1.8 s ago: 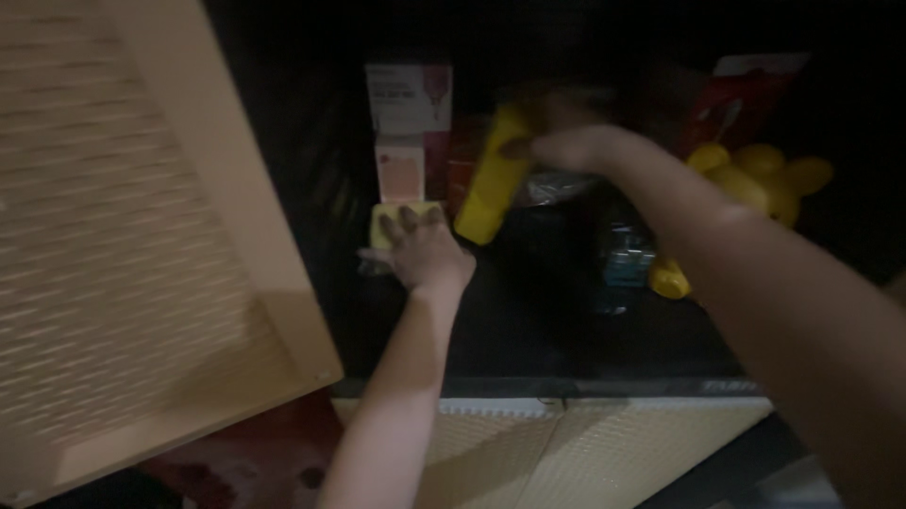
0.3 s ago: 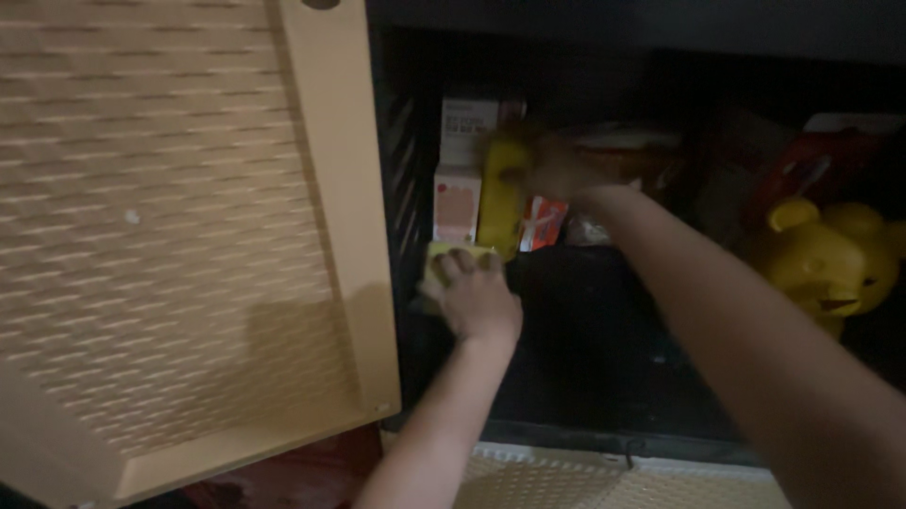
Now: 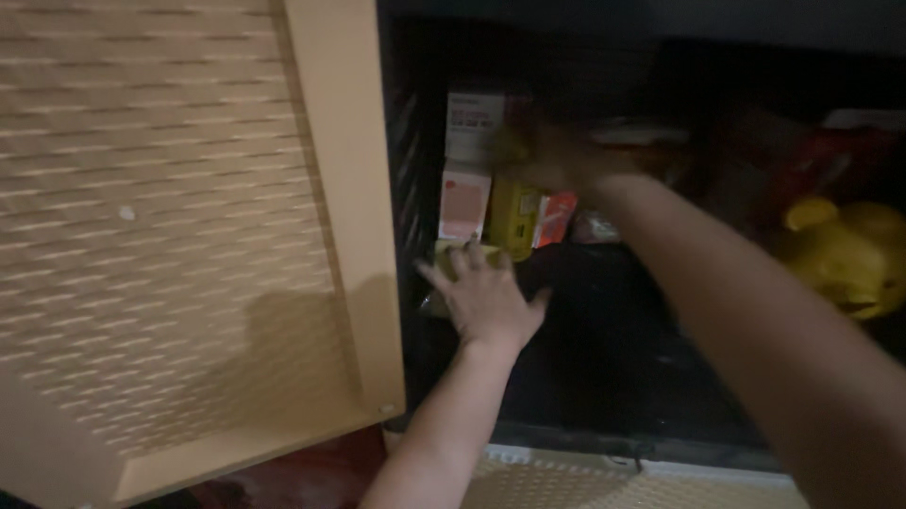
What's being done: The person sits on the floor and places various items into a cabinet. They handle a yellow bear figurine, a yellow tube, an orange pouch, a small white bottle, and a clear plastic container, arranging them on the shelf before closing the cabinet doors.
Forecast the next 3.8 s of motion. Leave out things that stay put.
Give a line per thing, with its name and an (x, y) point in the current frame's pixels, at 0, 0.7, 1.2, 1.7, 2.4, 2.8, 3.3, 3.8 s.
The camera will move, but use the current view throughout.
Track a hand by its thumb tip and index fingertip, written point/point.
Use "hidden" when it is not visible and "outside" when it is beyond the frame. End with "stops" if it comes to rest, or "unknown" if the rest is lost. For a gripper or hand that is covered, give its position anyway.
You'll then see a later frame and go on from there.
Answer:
left hand: (544, 296)/(495, 250) (529, 311)/(501, 243) (524, 300)/(501, 241) (535, 297)/(508, 243) (573, 229)/(543, 189) (543, 277)/(530, 232) outside outside
right hand: (495, 171)/(512, 117) (513, 171)/(522, 102) (521, 209)/(543, 131) (523, 228)/(542, 173) (605, 223)/(619, 210) (814, 307)/(747, 268) outside outside

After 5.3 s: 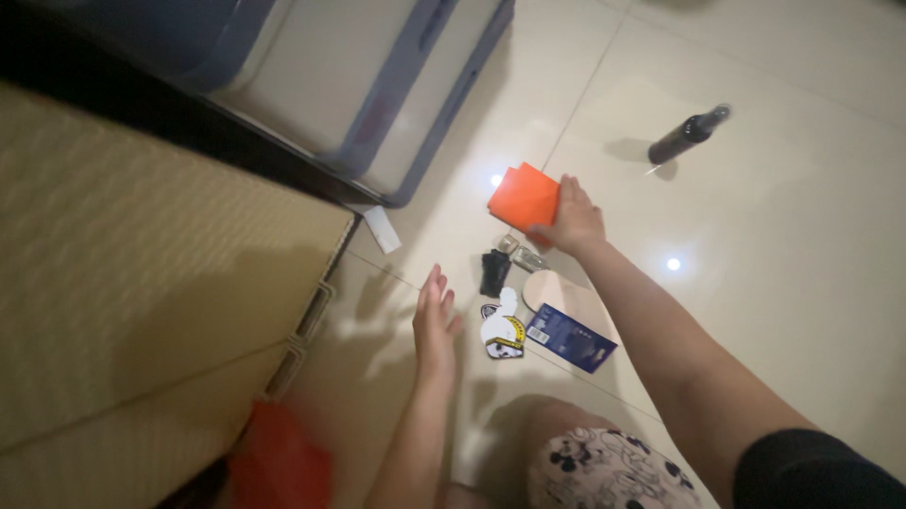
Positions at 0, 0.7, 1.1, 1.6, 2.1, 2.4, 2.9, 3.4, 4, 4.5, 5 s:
orange pouch: (525, 202) (487, 246) (415, 343) (383, 479) (368, 488) stops
small black bundle: (494, 273) (494, 273) (494, 273) (511, 294) (398, 443) (360, 494) outside outside stops
white and yellow cartoon keychain: (501, 328) (501, 328) (501, 328) (501, 328) (501, 328) (501, 328) (514, 339) (471, 338) (248, 340) hidden hidden
left hand: (430, 286)/(432, 267) (460, 296)/(440, 279) (389, 374)/(391, 368) (295, 493)/(298, 491) (389, 450)/(395, 448) (346, 475)/(348, 473) (354, 496)/(350, 491) (429, 388)/(421, 376) (201, 403)/(218, 385) unknown
right hand: (530, 234)/(568, 174) (505, 263)/(502, 249) (441, 354)/(441, 339) (513, 292)/(504, 289) (387, 448)/(383, 442) (461, 399)/(452, 363) (515, 366)/(505, 329) (456, 355)/(464, 355) (198, 408)/(198, 386) unknown

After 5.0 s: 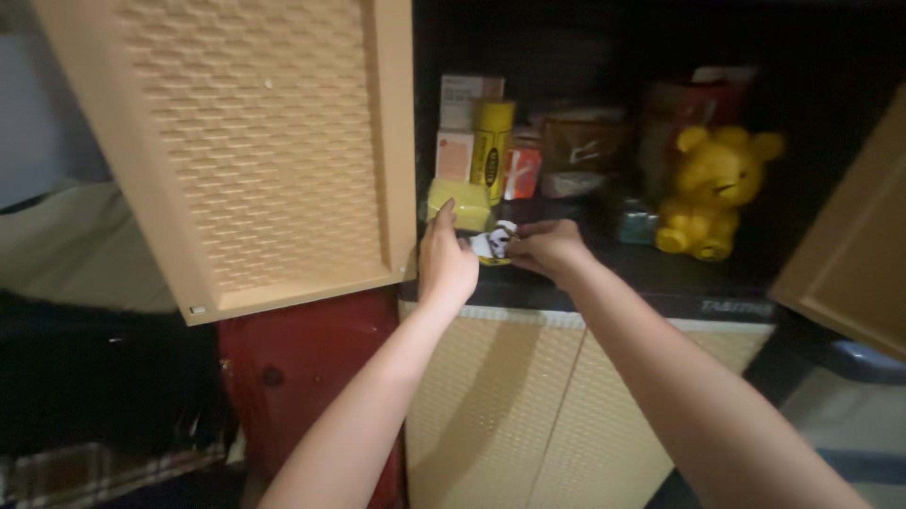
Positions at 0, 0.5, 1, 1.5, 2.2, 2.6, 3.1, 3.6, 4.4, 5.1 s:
white and yellow cartoon keychain: (494, 243) (451, 243) (476, 190) (460, 187) (434, 181) stops
left hand: (461, 241)/(452, 204) (492, 282)/(453, 243) (506, 264)/(463, 222) (487, 212)/(463, 173) (544, 170)/(525, 160) (661, 251)/(639, 232) outside/(803, 458) outside outside outside
right hand: (509, 245)/(514, 234) (464, 240)/(472, 235) (490, 187)/(507, 188) (469, 164)/(476, 182) (647, 172)/(617, 174) (855, 301)/(779, 270) outside outside outside outside

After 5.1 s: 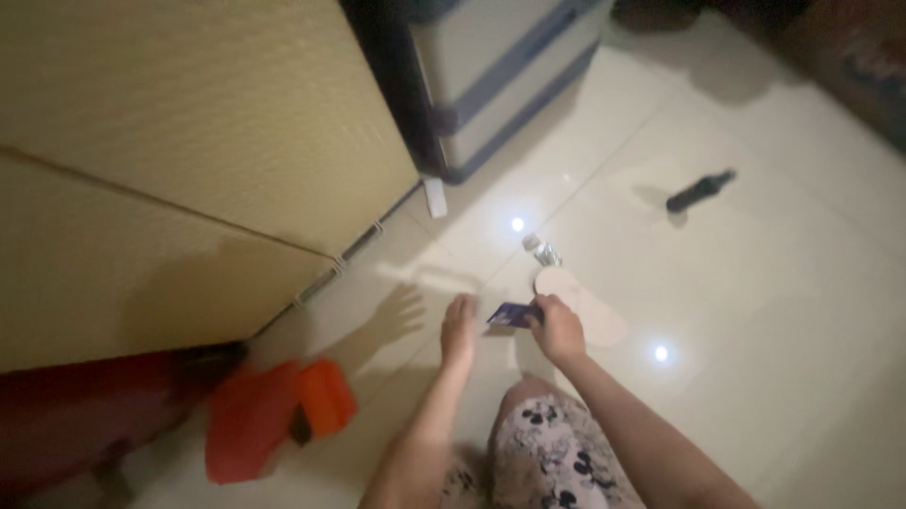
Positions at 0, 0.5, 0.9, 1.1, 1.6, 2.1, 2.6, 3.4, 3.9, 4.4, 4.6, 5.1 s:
blue carded package: (515, 315) (413, 303) outside hidden outside outside outside outside outside stops
left hand: (467, 299)/(462, 292) (411, 268)/(433, 260) outside/(29, 153) unknown
right hand: (530, 318)/(534, 308) (454, 300)/(441, 287) (33, 282)/outside unknown

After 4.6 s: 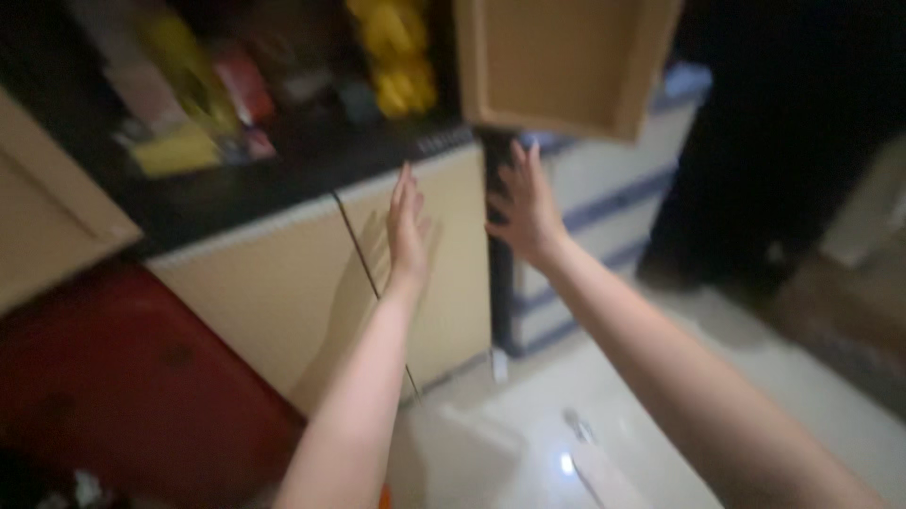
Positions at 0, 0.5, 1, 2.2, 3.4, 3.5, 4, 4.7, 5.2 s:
beige insole-shaped pad: (606, 478) (606, 478) (606, 478) (573, 426) (418, 212) (383, 195) (288, 145) (230, 126) (287, 122)
left hand: (406, 188)/(404, 168) (544, 292)/(537, 274) (573, 366)/(565, 359) (548, 404)/(538, 385) (371, 197)/(369, 187) (339, 180)/(339, 170) (261, 152)/(261, 144) (235, 141)/(229, 117) (290, 140)/(280, 129)
right hand: (538, 152)/(516, 146) (650, 286)/(620, 273) (644, 393)/(630, 393) (595, 451)/(592, 441) (454, 198)/(460, 166) (423, 192)/(433, 142) (353, 163)/(339, 131) (303, 138)/(293, 125) (327, 137)/(318, 124)

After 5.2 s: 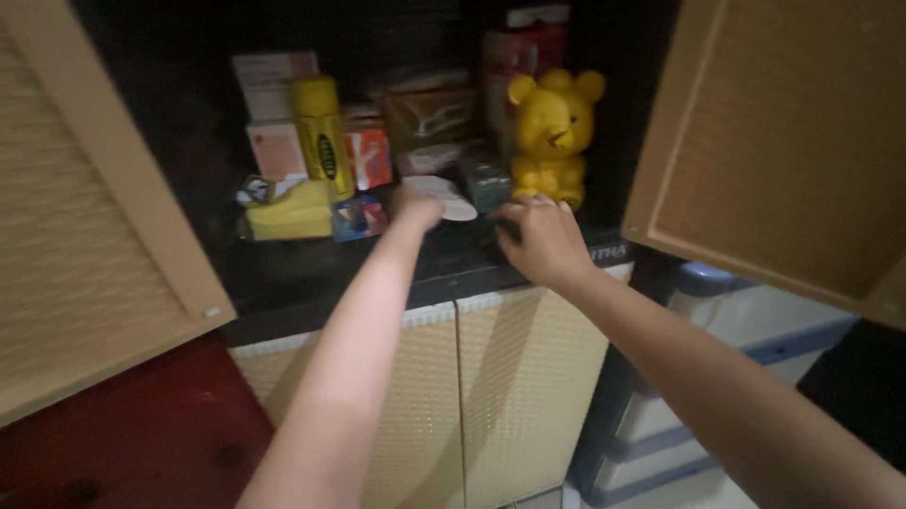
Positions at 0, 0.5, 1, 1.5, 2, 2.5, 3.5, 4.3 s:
beige insole-shaped pad: (439, 198) (447, 201) (509, 212) stops
dark spray bottle: outside outside outside outside outside outside outside (715, 421)
left hand: (433, 213)/(425, 200) (439, 221)/(420, 210) (622, 250)/(610, 210) (808, 422)/(783, 372) outside/(842, 492) outside outside/(775, 499) (697, 464)/(685, 404)
right hand: (500, 233)/(493, 218) (524, 243)/(518, 229) (607, 312)/(630, 268) (845, 455)/(856, 420) outside outside outside (766, 437)/(739, 416)

